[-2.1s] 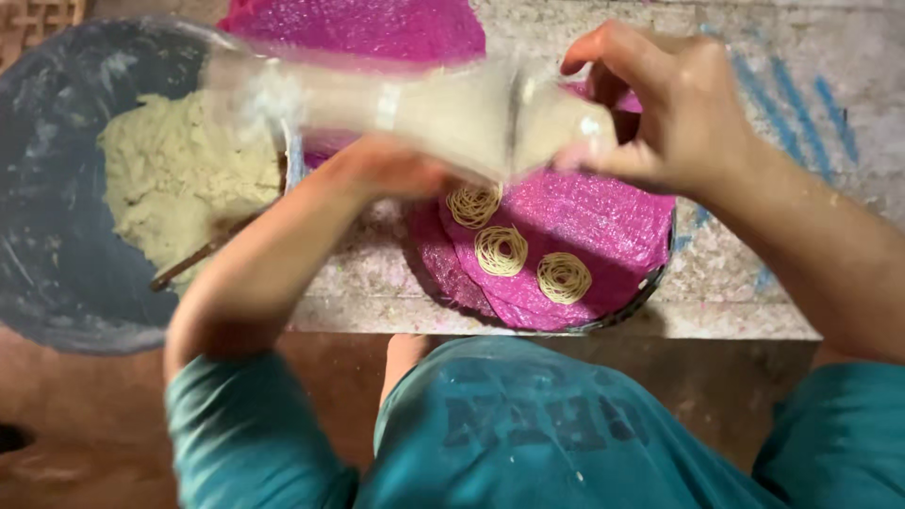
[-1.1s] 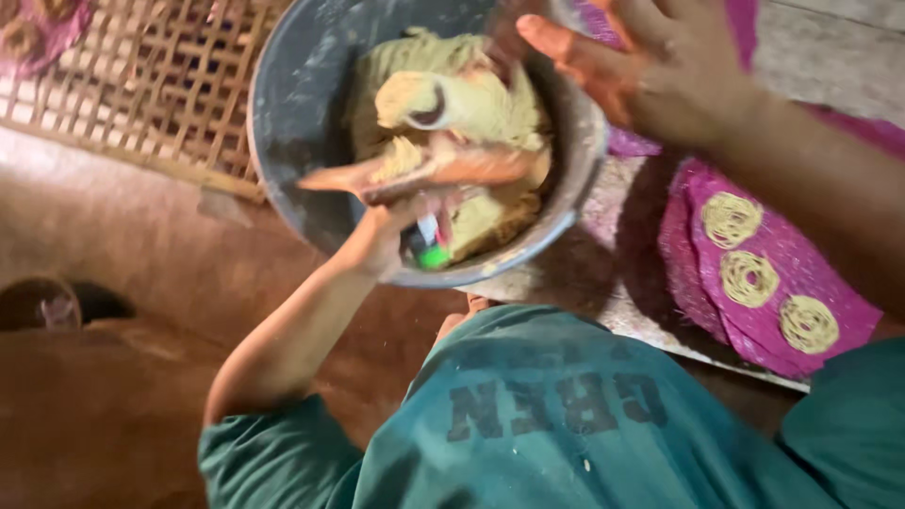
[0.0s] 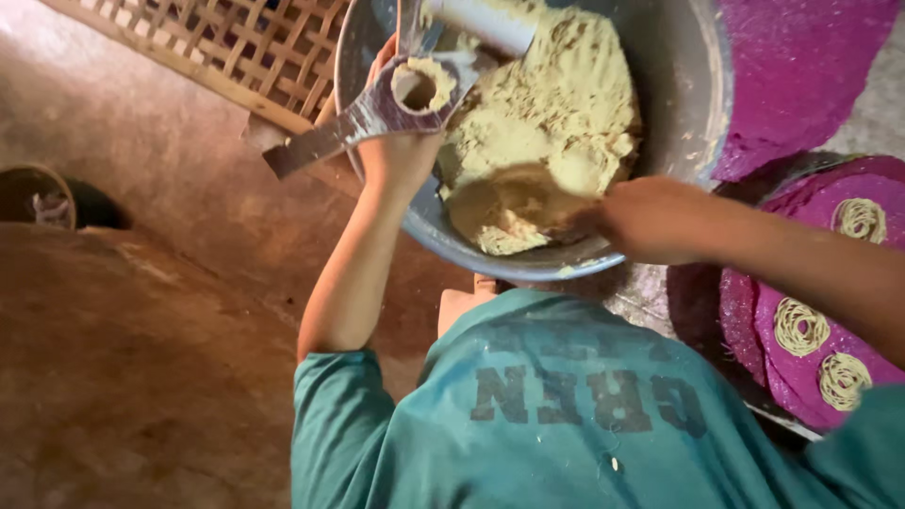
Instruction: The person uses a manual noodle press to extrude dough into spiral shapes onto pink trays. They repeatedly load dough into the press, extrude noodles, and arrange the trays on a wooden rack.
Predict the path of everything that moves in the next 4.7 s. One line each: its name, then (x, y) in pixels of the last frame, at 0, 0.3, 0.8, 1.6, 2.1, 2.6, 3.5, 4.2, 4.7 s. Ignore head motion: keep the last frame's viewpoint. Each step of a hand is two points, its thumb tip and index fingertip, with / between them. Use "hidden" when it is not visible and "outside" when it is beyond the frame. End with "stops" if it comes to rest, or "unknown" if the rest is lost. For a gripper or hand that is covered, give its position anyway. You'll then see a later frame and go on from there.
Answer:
wooden noodle press: (413, 96) (490, 147) (504, 128) (489, 104) (432, 39) (649, 149) (875, 274) outside outside
wooden dough stick: (566, 226) (606, 135) (585, 132) (549, 115) (516, 144) (459, 144) stops
round tray with pink liner: (841, 290) (841, 290) (841, 290) (841, 290) (841, 290) (841, 290) (841, 290) (778, 246) (830, 249)
left hand: (456, 95)/(419, 39) (518, 186)/(498, 103) (523, 158)/(521, 81) (521, 136)/(506, 48) (426, 68)/outside (578, 214)/(602, 185) (852, 263)/outside (677, 185)/(659, 164) (763, 201)/(732, 131)
right hand: (600, 233)/(574, 229) (679, 147)/(648, 136) (682, 136)/(664, 119) (620, 145)/(609, 123) (547, 168)/(541, 128) (709, 111)/(709, 11) outside/(834, 303) outside outside/(871, 315)

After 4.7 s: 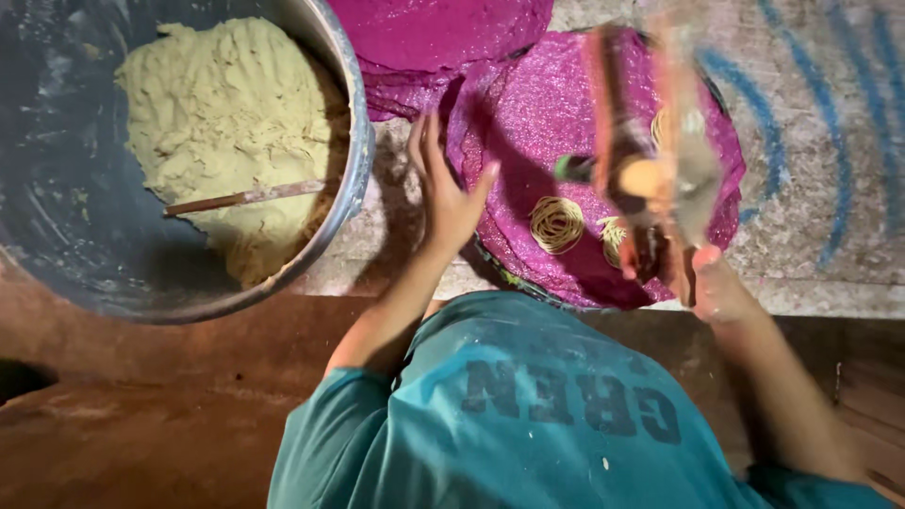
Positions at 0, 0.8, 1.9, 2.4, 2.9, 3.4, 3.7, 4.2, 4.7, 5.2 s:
wooden noodle press: (648, 173) (566, 154) (592, 155) (608, 150) (746, 192) (630, 154) (575, 141) (563, 108) (565, 97) (585, 114)
small noodle spiral: hidden (521, 182) (521, 182) (541, 174) (543, 196) hidden hidden hidden hidden hidden
left hand: (497, 158)/(428, 109) (439, 56)/(469, 63) (474, 48)/(535, 40) (524, 196)/(510, 148) (527, 196)/(546, 172) (447, 118)/(485, 38) (435, 35)/(478, 64) (425, 10)/(469, 39) outside/(470, 23) (469, 15)/(519, 21)
right hand: (717, 252)/(626, 224) (634, 172)/(630, 223) (658, 181)/(645, 235) (674, 194)/(636, 229) (791, 261)/(696, 235) (708, 194)/(637, 237) (637, 150)/(637, 202) (626, 120)/(632, 160) (634, 111)/(638, 156) (651, 133)/(659, 182)

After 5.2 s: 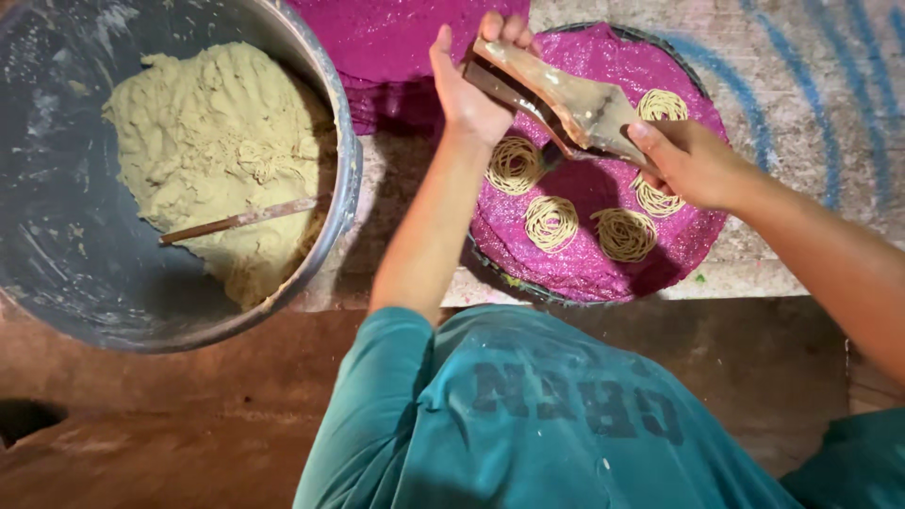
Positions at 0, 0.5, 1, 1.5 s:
wooden noodle press: (568, 110) (582, 87) (609, 137) (623, 131)
left hand: (447, 21)/(497, 23) (491, 94)/(503, 110) (534, 30)/(564, 30) (541, 45)/(547, 74)
right hand: (635, 125)/(647, 173) (637, 119)/(625, 153) (677, 152)/(658, 208) (680, 145)/(683, 185)

